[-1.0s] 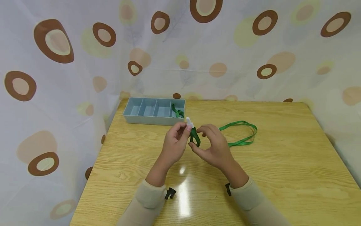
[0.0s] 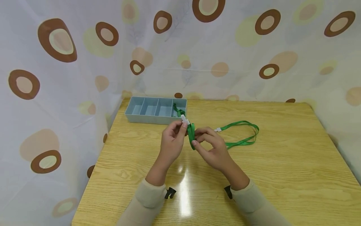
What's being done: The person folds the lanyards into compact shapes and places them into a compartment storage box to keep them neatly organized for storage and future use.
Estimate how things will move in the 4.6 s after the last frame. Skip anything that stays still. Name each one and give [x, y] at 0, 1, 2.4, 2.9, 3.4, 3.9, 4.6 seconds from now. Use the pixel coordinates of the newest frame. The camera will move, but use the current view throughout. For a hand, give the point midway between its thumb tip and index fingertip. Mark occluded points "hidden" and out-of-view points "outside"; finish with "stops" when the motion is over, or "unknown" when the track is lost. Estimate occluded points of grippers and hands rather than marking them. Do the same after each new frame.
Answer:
left hand: [192, 124] [198, 128] [198, 128] [196, 127] [188, 122] [185, 122] [188, 124]
right hand: [198, 143] [203, 129] [200, 132] [198, 135] [193, 146] [190, 150] [192, 152]

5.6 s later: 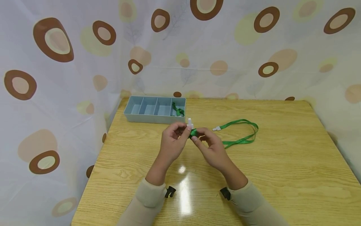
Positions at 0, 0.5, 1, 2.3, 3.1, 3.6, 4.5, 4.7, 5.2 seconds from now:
green lanyard with white clip: [193, 131] [193, 131] [195, 138] [191, 134] [182, 130] [182, 129] [171, 117] [166, 111] [164, 108]
left hand: [195, 128] [199, 131] [199, 135] [195, 130] [185, 125] [185, 125] [175, 114] [170, 108] [168, 108]
right hand: [196, 136] [198, 134] [200, 138] [201, 135] [194, 126] [186, 119] stops

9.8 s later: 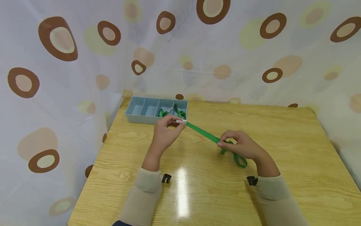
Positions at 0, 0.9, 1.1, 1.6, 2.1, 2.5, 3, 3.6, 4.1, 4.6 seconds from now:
green lanyard with white clip: [217, 141] [216, 139] [215, 137] [208, 134] [206, 133] [204, 133] [205, 132] [208, 126] [208, 125] [209, 133]
left hand: [189, 123] [176, 119] [174, 118] [166, 117] [160, 116] [157, 115] [152, 115] [154, 116] [155, 116] [161, 119]
right hand: [223, 144] [230, 147] [233, 144] [240, 147] [250, 150] [259, 153] [265, 150] [270, 136] [274, 132] [270, 130]

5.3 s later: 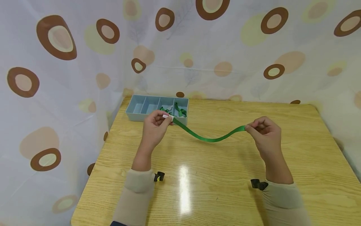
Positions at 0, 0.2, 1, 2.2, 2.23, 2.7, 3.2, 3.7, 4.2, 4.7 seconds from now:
green lanyard with white clip: [207, 139] [204, 140] [197, 140] [196, 139] [196, 139] [197, 137] [196, 134] [192, 133] [189, 123] [193, 123]
left hand: [176, 117] [181, 118] [198, 123] [203, 126] [203, 126] [198, 122] [196, 120] [195, 118] [179, 110] [173, 110]
right hand: [250, 126] [243, 126] [211, 126] [208, 119] [208, 119] [202, 129] [194, 139] [191, 139] [206, 140] [222, 135]

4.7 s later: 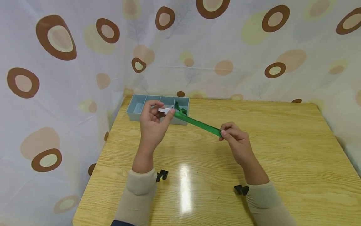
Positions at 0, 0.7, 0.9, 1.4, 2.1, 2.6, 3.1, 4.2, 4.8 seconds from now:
green lanyard with white clip: [194, 122] [197, 123] [198, 123] [201, 125] [203, 129] [202, 132] stops
left hand: [174, 109] [173, 111] [173, 111] [176, 113] [187, 117] [197, 122] [202, 125] stops
right hand: [223, 135] [229, 132] [231, 132] [235, 132] [229, 131] [218, 130] [212, 130] [208, 129] [207, 130]

